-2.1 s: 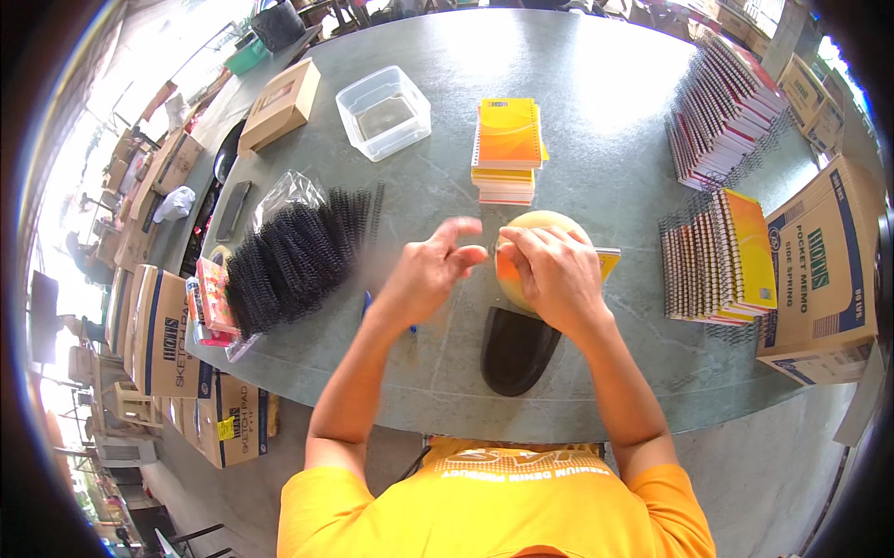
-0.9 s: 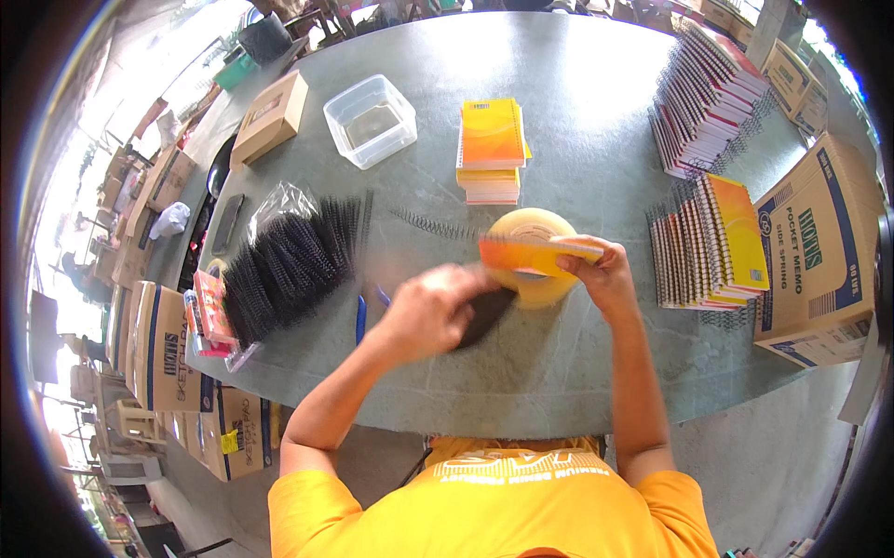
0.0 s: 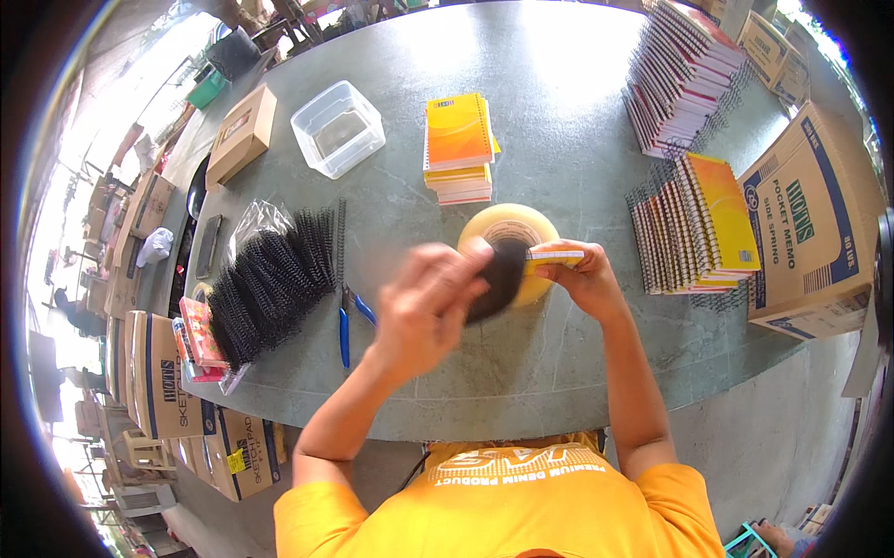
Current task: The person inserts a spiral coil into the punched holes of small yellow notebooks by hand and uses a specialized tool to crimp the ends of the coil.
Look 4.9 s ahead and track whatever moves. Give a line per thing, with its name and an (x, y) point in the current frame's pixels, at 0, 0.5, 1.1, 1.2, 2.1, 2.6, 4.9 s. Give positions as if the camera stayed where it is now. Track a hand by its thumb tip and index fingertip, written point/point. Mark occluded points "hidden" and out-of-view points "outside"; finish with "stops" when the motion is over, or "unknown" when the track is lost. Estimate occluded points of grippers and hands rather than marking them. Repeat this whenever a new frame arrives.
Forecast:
black rubber pad: (493, 279) (524, 279) (520, 344) (516, 355) stops
small yellow-orange notebook: (538, 259) (563, 263) (512, 266) (514, 266) (477, 258) (474, 253) (716, 218)
black spiral coil: hidden hidden (504, 261) (516, 260) (489, 249) (482, 245) (751, 220)
left hand: (476, 285)/(487, 256) (496, 265)/(511, 231) (512, 337)/(521, 305) (516, 328)/(520, 299) (570, 273)/(574, 262) (567, 269)/(569, 259) unknown
right hand: (537, 264)/(526, 248) (536, 271)/(526, 254) (536, 275)/(526, 251) (541, 269)/(533, 246) (546, 276)/(538, 267) (546, 267)/(538, 262) (752, 239)/(748, 213)

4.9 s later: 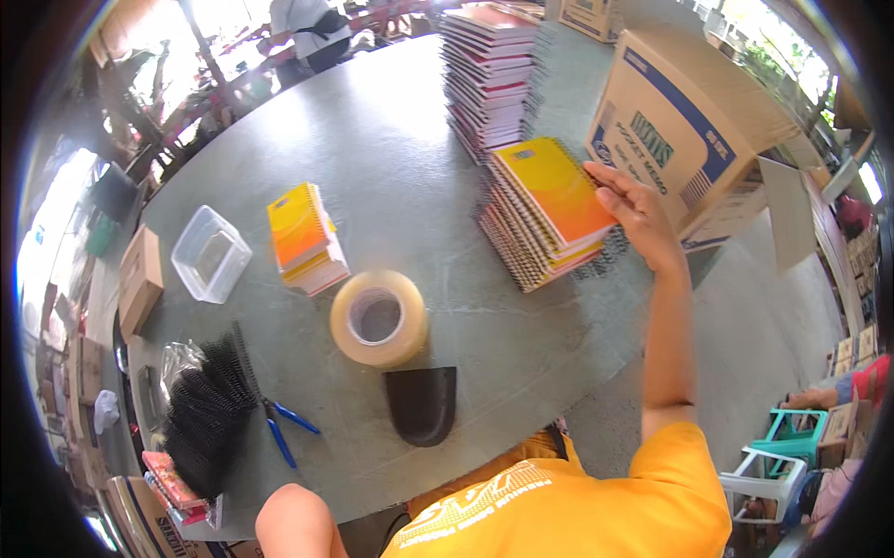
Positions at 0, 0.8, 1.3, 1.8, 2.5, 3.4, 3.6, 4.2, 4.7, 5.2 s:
small yellow-orange notebook: (298, 225) (289, 222) (297, 226) (296, 228) (291, 228) (365, 310) (373, 318) (374, 321) (368, 304) (372, 310)
black spiral coil: (588, 173) (571, 164) (571, 164) (571, 164) (571, 164) (571, 164) (571, 164) hidden hidden hidden
black spiral coil: (247, 363) (247, 363) (247, 363) (247, 363) (247, 363) (247, 363) (247, 363) (247, 363) (252, 383) (222, 350)
right hand: (596, 190)/(584, 168) (565, 259)/(550, 244) (444, 332)/(435, 329) (444, 333)/(437, 329) (445, 334)/(437, 329) (393, 296)/(387, 271) (384, 318)/(384, 306) (359, 320)/(345, 277) (347, 316)/(341, 313) (346, 319)/(338, 315)

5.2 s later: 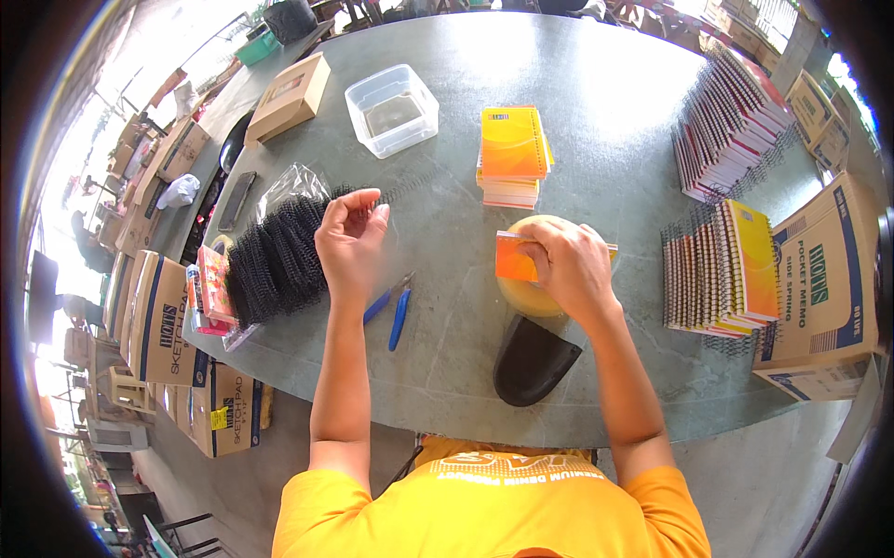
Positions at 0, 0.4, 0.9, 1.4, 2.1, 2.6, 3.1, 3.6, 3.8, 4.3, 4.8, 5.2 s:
black rubber pad: (534, 361) (534, 361) (534, 361) (534, 361) (534, 361) (534, 361) (534, 361) (452, 245) (499, 286) (528, 296) (556, 297) (570, 289)
small yellow-orange notebook: (550, 257) (549, 260) (551, 261) (550, 262) (554, 268) (551, 267) (554, 266) (556, 264) (565, 269) (575, 279) (596, 283) (599, 281)
black spiral coil: (380, 199) (453, 253) (461, 247) (463, 254) (467, 254) (472, 254) (474, 251) (509, 243) (464, 246) (489, 255) (513, 265) (529, 268)
left hand: (375, 213)/(368, 198) (475, 256)/(476, 240) (483, 250)/(482, 236) (486, 249)/(484, 238) (476, 256)/(472, 246) (486, 255)/(483, 235) (493, 265)/(485, 246) (468, 291)/(457, 239) (471, 299)/(486, 257) (490, 289)/(506, 259) (523, 293)/(548, 268) (532, 269)/(555, 239)
right hand: (529, 250)/(523, 241) (522, 253)/(515, 242) (524, 255)/(513, 247) (522, 258)/(512, 250) (509, 255)/(511, 240) (527, 265)/(520, 254) (511, 254)/(519, 243) (569, 270)/(569, 250) (560, 277)/(556, 256) (559, 285)/(553, 266) (563, 283)/(555, 262) (557, 290)/(550, 269)

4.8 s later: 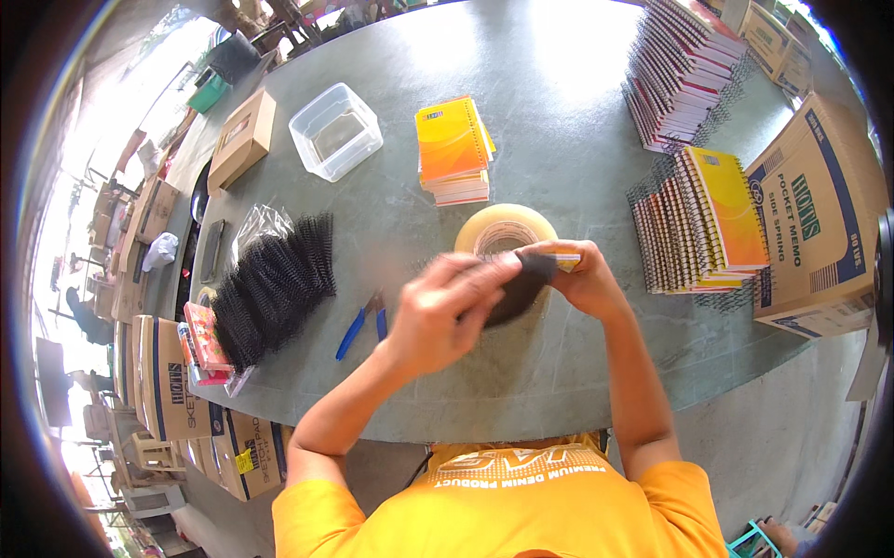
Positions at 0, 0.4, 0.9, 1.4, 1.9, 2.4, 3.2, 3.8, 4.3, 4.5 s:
black rubber pad: (514, 287) (522, 278) (517, 344) (506, 350) stops
small yellow-orange notebook: (562, 261) (563, 259) (506, 267) (515, 262) (508, 257) (481, 259) (739, 151) (731, 207) stops
black spiral coil: (468, 261) (482, 261) (500, 262) (510, 257) (508, 253) (481, 251) (748, 181) (708, 208) stops
left hand: (483, 287)/(500, 259) (484, 263)/(498, 228) (507, 342)/(510, 307) (512, 271)/(506, 251) (557, 272)/(553, 249) (563, 278)/(566, 260) (582, 302)/(588, 274) (571, 322)/(586, 308) (470, 176)/(462, 148) (451, 184)/(451, 162)
right hand: (530, 266)/(518, 246) (526, 274)/(514, 255) (524, 272)/(513, 247) (538, 272)/(529, 244) (542, 272)/(540, 259) (549, 274)/(543, 262) (750, 240)/(743, 191) (714, 260)/(724, 220) (706, 415)/(723, 375) outside

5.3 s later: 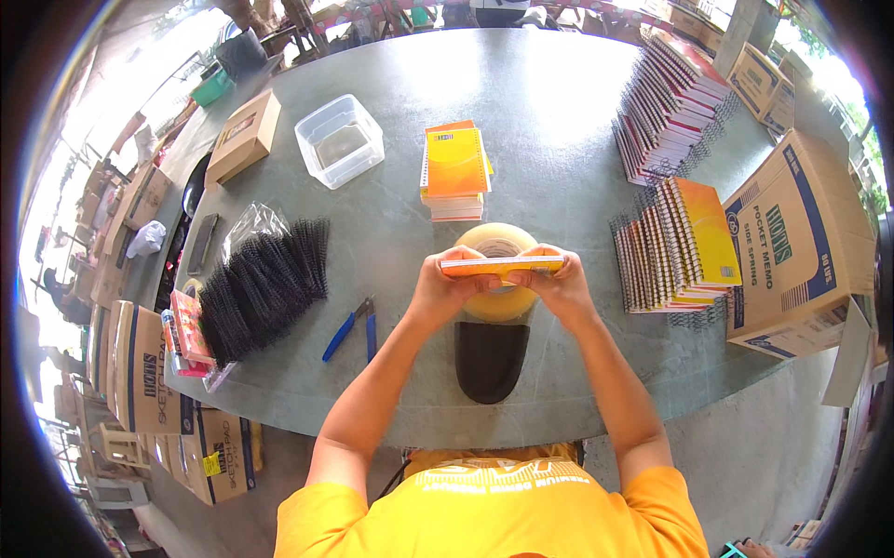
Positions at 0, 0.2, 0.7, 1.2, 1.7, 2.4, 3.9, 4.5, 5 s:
black rubber pad: (490, 361) (490, 361) (490, 361) (490, 361) (490, 361) (490, 361) (490, 361) (415, 277) (415, 251)
black spiral coil: hidden hidden hidden (334, 231) (333, 230) (425, 267) (424, 265) (437, 241) (455, 249)
left hand: (495, 280)/(489, 270) (496, 281)/(494, 271) (349, 258)/(333, 256) (336, 226)/(325, 229) (345, 232)/(338, 230) (438, 269)/(433, 261) (448, 276)/(428, 260) (400, 295)/(402, 262) (409, 276)/(408, 232)
right hand: (512, 276)/(516, 257) (508, 262)/(520, 220) (484, 252)/(478, 248) (476, 258)/(474, 254) (475, 259)/(471, 252) (476, 256)/(465, 245) (459, 263)/(465, 249) (522, 277)/(518, 258) (521, 278)/(515, 260)

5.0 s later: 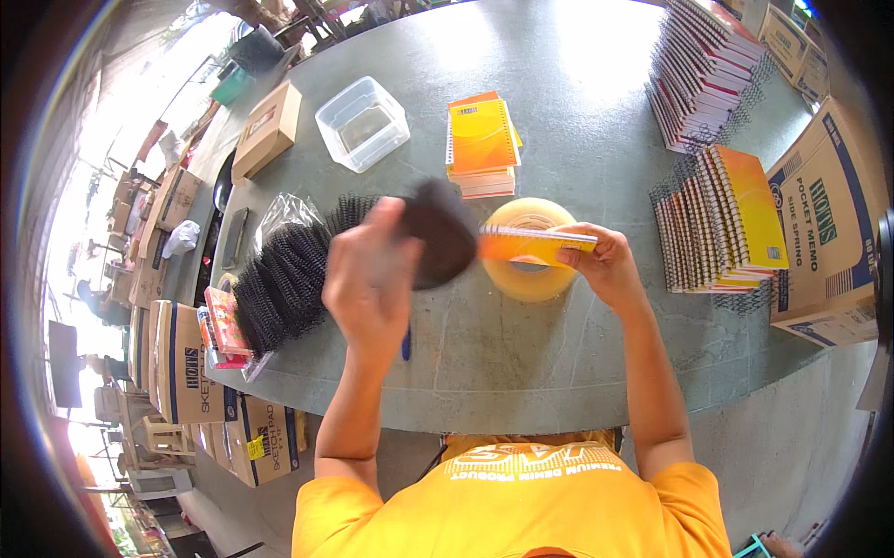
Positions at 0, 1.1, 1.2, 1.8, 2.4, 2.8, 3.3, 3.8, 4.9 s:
black rubber pad: (436, 237) (519, 267) (523, 273) (516, 371) stops
small yellow-orange notebook: (535, 247) (566, 252) (570, 254) (545, 253) (546, 258) (553, 259) (548, 257) (509, 254) (769, 179)
black spiral coil: (482, 230) hidden hidden (494, 244) (537, 249) (547, 254) (551, 248) (507, 244) (803, 185)
left hand: (432, 263)/(426, 218) (493, 264)/(495, 225) (500, 272)/(506, 233) outside (525, 261)/(520, 234) (544, 262)/(533, 233) (546, 262)/(537, 234) (590, 269)/(589, 251) (541, 272)/(546, 246)
right hand: (553, 257)/(547, 239) (556, 263)/(545, 248) (555, 264)/(544, 248) (567, 262)/(563, 243) (557, 262)/(556, 233) (563, 266)/(559, 245) (570, 259)/(567, 242) (578, 265)/(574, 249) (794, 196)/(789, 160)

